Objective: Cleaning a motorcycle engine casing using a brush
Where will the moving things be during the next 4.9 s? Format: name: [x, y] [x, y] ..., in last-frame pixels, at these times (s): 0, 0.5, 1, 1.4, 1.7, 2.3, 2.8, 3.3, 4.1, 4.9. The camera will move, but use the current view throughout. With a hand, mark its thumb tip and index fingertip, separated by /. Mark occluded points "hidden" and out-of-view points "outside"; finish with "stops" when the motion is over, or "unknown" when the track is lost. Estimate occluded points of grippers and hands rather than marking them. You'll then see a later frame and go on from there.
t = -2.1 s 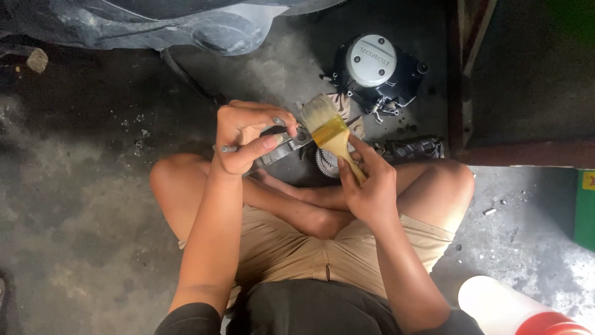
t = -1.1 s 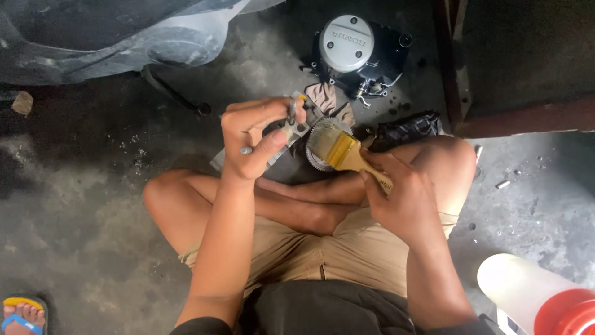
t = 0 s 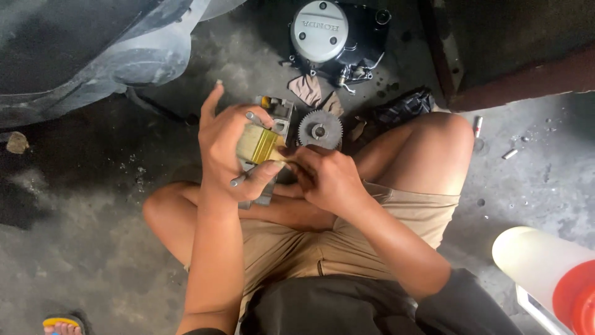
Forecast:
wooden-handled paintbrush: [264, 146] [291, 159] [263, 144] [302, 157] [261, 151] [283, 161] [275, 159] [273, 170] [257, 150] [285, 131]
gray metal engine casing with studs: [263, 149] [257, 147] [261, 149] [243, 153] [243, 153] [233, 154] [231, 154] [229, 155] [229, 151] [234, 152]
left hand: [284, 173]/[270, 124] [247, 153]/[260, 110] [272, 170]/[271, 122] [225, 159]/[235, 116] [243, 169]/[247, 118] [225, 166]/[238, 114] [232, 183]/[244, 124] [232, 181]/[245, 122] [238, 177]/[247, 122] [244, 137]/[246, 92]
right hand: [289, 171]/[295, 168] [312, 175]/[315, 174] [287, 173]/[288, 165] [324, 176]/[324, 164] [286, 170]/[280, 161] [312, 182]/[306, 162] [297, 166]/[309, 163] [298, 193]/[292, 160] [278, 168]/[287, 162] [303, 152]/[302, 130]

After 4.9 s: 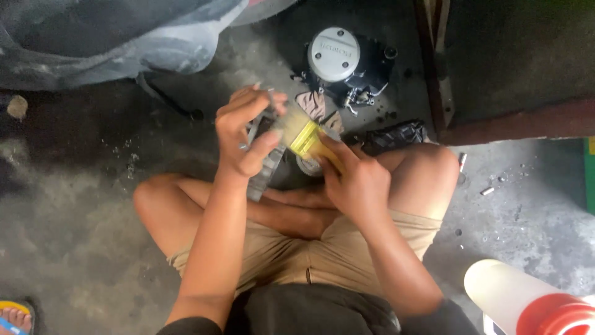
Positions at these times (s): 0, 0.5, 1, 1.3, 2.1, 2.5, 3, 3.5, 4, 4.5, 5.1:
wooden-handled paintbrush: [305, 139] [316, 140] [297, 147] [321, 153] [313, 151] [291, 151] [330, 148] [279, 140] [322, 146] [291, 147] [295, 161]
gray metal engine casing with studs: [267, 149] [280, 141] [278, 145] [272, 142] [277, 143] [277, 139] [271, 141] [274, 146] stops
left hand: [281, 135]/[284, 96] [307, 135]/[310, 90] [295, 147]/[304, 100] [290, 145]/[296, 99] [301, 133]/[292, 113] [290, 139]/[295, 85] [267, 144]/[279, 87] [291, 150]/[289, 96] [288, 132]/[288, 83] [287, 135]/[282, 82] [290, 142]/[287, 88]
right hand: [319, 161]/[321, 140] [334, 161]/[332, 146] [314, 161]/[310, 145] [341, 169]/[339, 156] [333, 171]/[331, 158] [311, 169]/[309, 151] [347, 169]/[347, 156] [298, 162]/[294, 149] [336, 164]/[338, 149] [310, 164]/[310, 152] [314, 168]/[302, 162]

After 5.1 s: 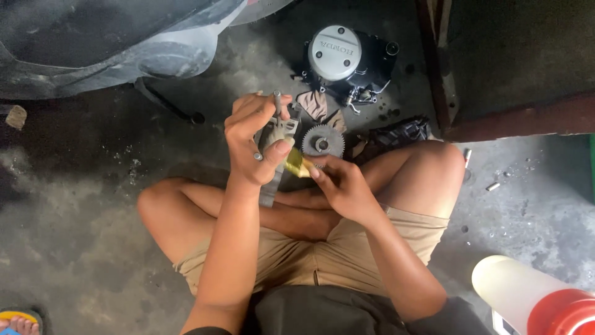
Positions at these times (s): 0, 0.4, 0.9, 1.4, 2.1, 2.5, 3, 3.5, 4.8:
wooden-handled paintbrush: [295, 162] [280, 146] [311, 154] [320, 150] [290, 153] [279, 144] [326, 144] [306, 137] [324, 126]
gray metal engine casing with studs: [275, 149] [273, 150] [268, 149] [270, 147] [272, 149] [269, 150] [265, 150] [263, 154] [271, 149]
left hand: [289, 145]/[286, 89] [294, 147]/[290, 94] [284, 134]/[283, 89] [288, 132]/[282, 82] [275, 145]/[270, 91] [287, 144]/[286, 95] [281, 131]/[282, 93] [275, 134]/[270, 84] [296, 170]/[308, 120]
right hand: [314, 169]/[302, 163] [302, 164]/[303, 159] [330, 169]/[330, 154] [336, 167]/[334, 155] [310, 154]/[296, 150] [296, 163]/[300, 158] [341, 162]/[340, 151] [323, 158]/[321, 142] [339, 148]/[339, 131]

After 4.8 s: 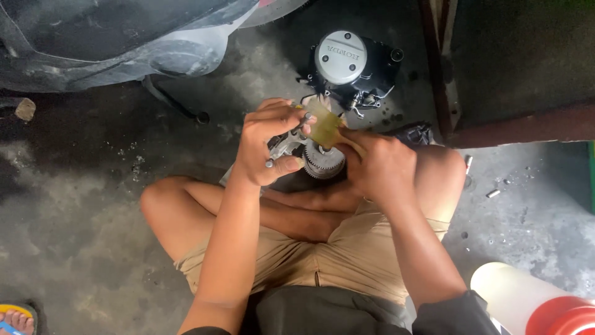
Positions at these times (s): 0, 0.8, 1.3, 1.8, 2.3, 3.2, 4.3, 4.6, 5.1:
wooden-handled paintbrush: [326, 128] [339, 125] [326, 130] [322, 128] [312, 115] [320, 134] [324, 166] [304, 157] [324, 174]
left hand: [301, 169]/[313, 121] [284, 175]/[301, 126] [292, 185]/[310, 131] [297, 181]/[314, 126] [283, 180]/[303, 130] [293, 169]/[309, 124] [302, 149]/[313, 107] [317, 157]/[321, 117] [300, 147]/[306, 110]
right hand: [341, 150]/[340, 134] [355, 147]/[352, 130] [347, 152]/[340, 140] [338, 150]/[335, 137] [330, 138]/[326, 121] [337, 156]/[336, 142] [342, 183]/[344, 171] [321, 173]/[322, 160] [339, 189]/[346, 175]

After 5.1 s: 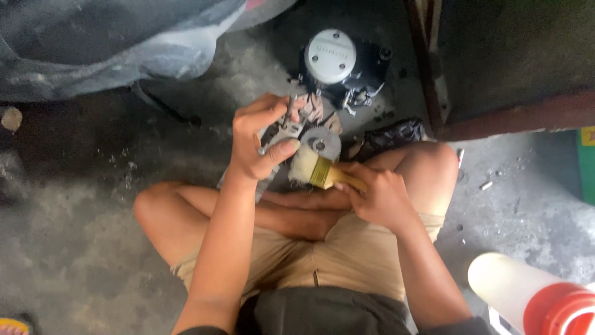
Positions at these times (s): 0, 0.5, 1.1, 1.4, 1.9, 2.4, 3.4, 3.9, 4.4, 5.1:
wooden-handled paintbrush: [321, 172] [299, 149] [296, 154] [298, 155] [320, 165] [287, 153] [307, 152] [312, 164] [281, 167] [283, 161]
gray metal engine casing with studs: [271, 146] [274, 150] [273, 149] [273, 148] [266, 148] [263, 155] [253, 158] [257, 148] stops
left hand: [295, 146]/[300, 108] [296, 157]/[304, 113] [295, 151]/[302, 107] [303, 154]/[307, 105] [282, 141]/[291, 97] [287, 154]/[291, 109] [265, 141]/[273, 102] [247, 124]/[257, 80] [257, 126]/[263, 86] [246, 124]/[255, 80]
right hand: [337, 187]/[344, 173] [316, 160]/[317, 159] [314, 165]/[312, 166] [315, 166]/[319, 170] [342, 176]/[339, 173] [302, 172]/[301, 159] [318, 176]/[321, 159] [323, 179]/[321, 172] [294, 185]/[291, 181] [299, 178]/[294, 170]

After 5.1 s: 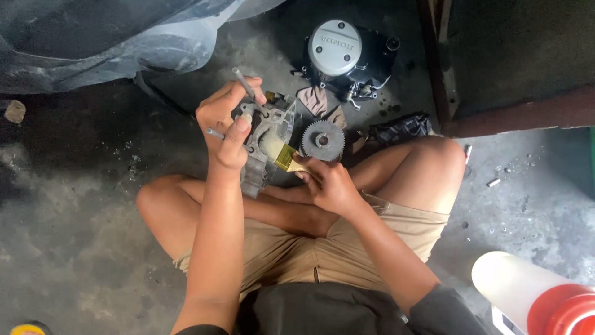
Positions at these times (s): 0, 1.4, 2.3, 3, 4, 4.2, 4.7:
wooden-handled paintbrush: [285, 157] [296, 162] [295, 157] [291, 154] [298, 144] [294, 147] [302, 137]
gray metal engine casing with studs: [262, 141] [280, 138] [281, 141] [273, 138] [269, 141] [271, 141] [278, 139]
left hand: [247, 120]/[257, 75] [274, 106]/[283, 62] [284, 103]/[291, 65] [255, 106]/[273, 67] [267, 113]/[273, 69] [274, 105]/[280, 67] [279, 102]/[285, 62]
right hand: [302, 175]/[297, 167] [311, 172]/[306, 169] [308, 178]/[307, 168] [303, 170]/[303, 163] [310, 157]/[305, 152] [304, 160]/[301, 157] [314, 152]/[311, 148]

